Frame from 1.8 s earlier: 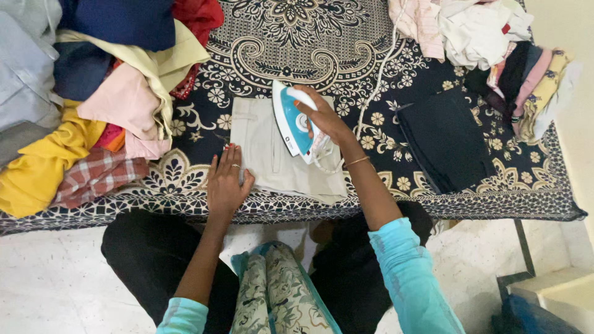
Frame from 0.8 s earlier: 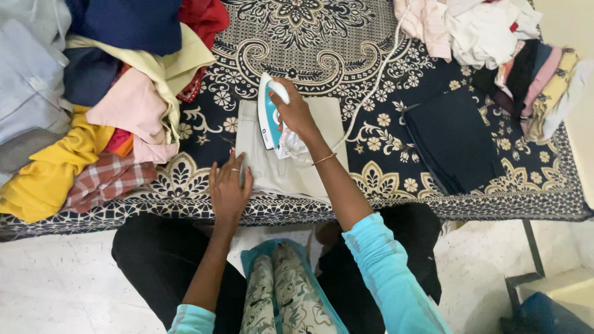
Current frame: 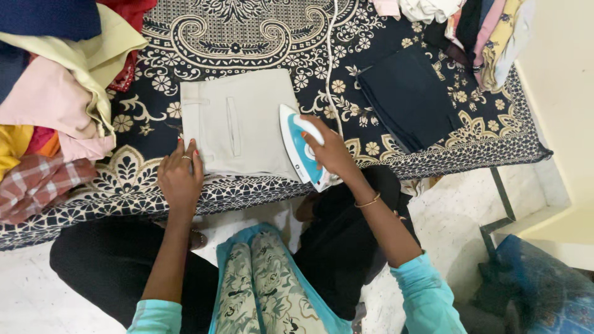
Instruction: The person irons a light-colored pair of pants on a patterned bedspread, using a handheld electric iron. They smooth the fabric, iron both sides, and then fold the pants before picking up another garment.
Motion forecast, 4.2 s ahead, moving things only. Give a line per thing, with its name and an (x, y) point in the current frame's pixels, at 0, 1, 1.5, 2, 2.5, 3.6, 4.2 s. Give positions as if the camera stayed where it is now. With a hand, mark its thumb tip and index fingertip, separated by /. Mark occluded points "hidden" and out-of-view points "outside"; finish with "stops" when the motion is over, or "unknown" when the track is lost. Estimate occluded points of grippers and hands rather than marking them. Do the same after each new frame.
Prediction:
white and teal iron: (302, 146) (342, 106) (339, 107) (339, 107) (339, 107) (335, 125) (288, 137)
folded off-white pants: (239, 125) (239, 121) (235, 127) (227, 61) (243, 101) (234, 115) (226, 117)
left hand: (195, 152)/(193, 142) (181, 140)/(167, 129) (192, 100)/(171, 102) (167, 45)/(153, 33) (183, 138)/(185, 124) (210, 169)/(202, 147) (205, 171)/(197, 148)
right hand: (302, 136)/(300, 118) (303, 112)/(316, 87) (276, 88)/(290, 81) (290, 27)/(294, 19) (304, 117)/(308, 107) (353, 118)/(351, 115) (290, 130)/(294, 133)

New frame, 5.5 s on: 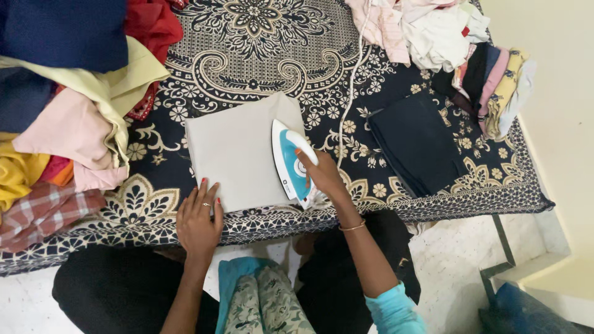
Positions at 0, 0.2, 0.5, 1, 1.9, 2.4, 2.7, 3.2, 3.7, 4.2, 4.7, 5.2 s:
white and teal iron: (294, 163) (290, 134) (286, 121) (292, 183) (282, 166) (251, 138) (247, 131) (247, 180) (231, 135) (226, 173) (211, 157) (292, 191)
folded off-white pants: (246, 154) (250, 155) (248, 157) (247, 158) (244, 159) (249, 160) (246, 167) (258, 150) (254, 159) (257, 149) (266, 152) (254, 159)
left hand: (217, 200)/(216, 184) (218, 201)/(217, 183) (216, 202)/(216, 183) (217, 203)/(209, 182) (218, 204)/(207, 183) (218, 206)/(208, 181) (216, 205)/(203, 182) (204, 196)/(202, 182) (204, 196)/(200, 183) (193, 194)/(189, 181) (182, 200)/(174, 185) (223, 202)/(219, 182)
right hand: (297, 151)/(299, 164) (293, 121)/(295, 137) (286, 103)/(292, 121) (296, 173)/(299, 187) (284, 153)/(291, 169) (252, 124)/(257, 142) (248, 115)/(255, 133) (247, 174)/(253, 189) (231, 120)/(237, 139) (224, 164)/(230, 179) (205, 148)/(214, 163) (293, 185)/(299, 195)

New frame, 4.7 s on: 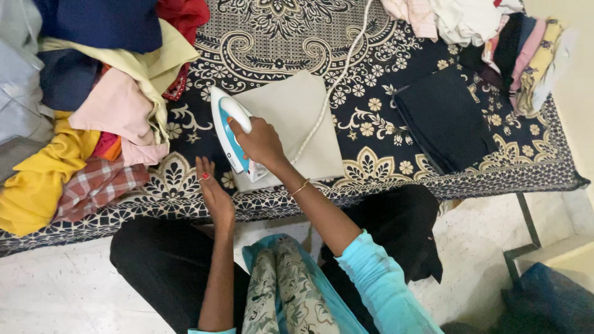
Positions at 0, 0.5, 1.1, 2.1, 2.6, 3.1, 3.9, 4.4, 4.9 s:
white and teal iron: (233, 131) (312, 166) (277, 130) (358, 141) (367, 137) stops
folded off-white pants: (288, 125) (275, 132) (271, 131) (278, 132) (277, 132) (272, 133) (275, 141) (356, 111) (496, 96)
left hand: (206, 174)/(198, 159) (245, 176)/(240, 156) (242, 175)/(237, 158) (242, 178)/(236, 160) (238, 173)/(222, 156) (236, 163)/(211, 159) (231, 160)/(223, 155) (323, 95)/(308, 77) (475, 53)/(471, 47)
right hand: (228, 121)/(236, 136) (314, 158)/(320, 170) (282, 120)/(290, 133) (365, 130)/(367, 145) (369, 130)/(390, 115) (315, 163)/(338, 138) (328, 164)/(333, 146) (431, 176)/(445, 159) (488, 147)/(509, 147)

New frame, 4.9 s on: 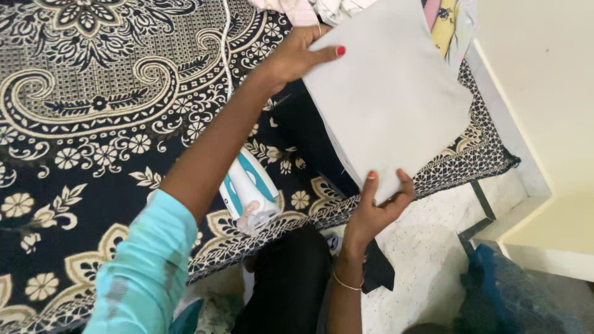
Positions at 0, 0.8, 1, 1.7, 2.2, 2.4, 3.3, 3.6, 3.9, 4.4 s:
folded off-white pants: (385, 100) (357, 114) (351, 119) stops
left hand: (342, 53)/(343, 42) (189, 154)/(196, 136) (62, 272)/(63, 244) outside outside outside outside unknown
right hand: (373, 173)/(397, 170) (349, 170)/(367, 167) (348, 181)/(362, 171) (140, 252)/(145, 234) (141, 239)/(141, 234) (138, 241)/(139, 236) (139, 241)/(143, 235) (125, 242)/(128, 231) (122, 245)/(106, 233) (246, 305)/outside

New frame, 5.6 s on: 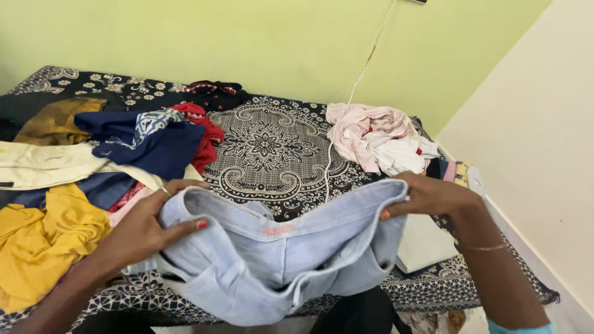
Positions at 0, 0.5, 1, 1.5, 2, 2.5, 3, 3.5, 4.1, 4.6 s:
light blue jeans: (278, 255) (279, 95) (289, 87) (272, 183) (259, 210) (249, 216) (237, 228) (235, 231) (236, 237) (227, 237)
left hand: (196, 220)/(194, 183) (170, 31)/(161, 23) outside (125, 119)/(117, 114) (138, 162)/(133, 162) (195, 201)/(191, 201) (256, 245)/(246, 223) (254, 256)/(250, 233) (261, 260)/(250, 235) (256, 262)/(255, 239)

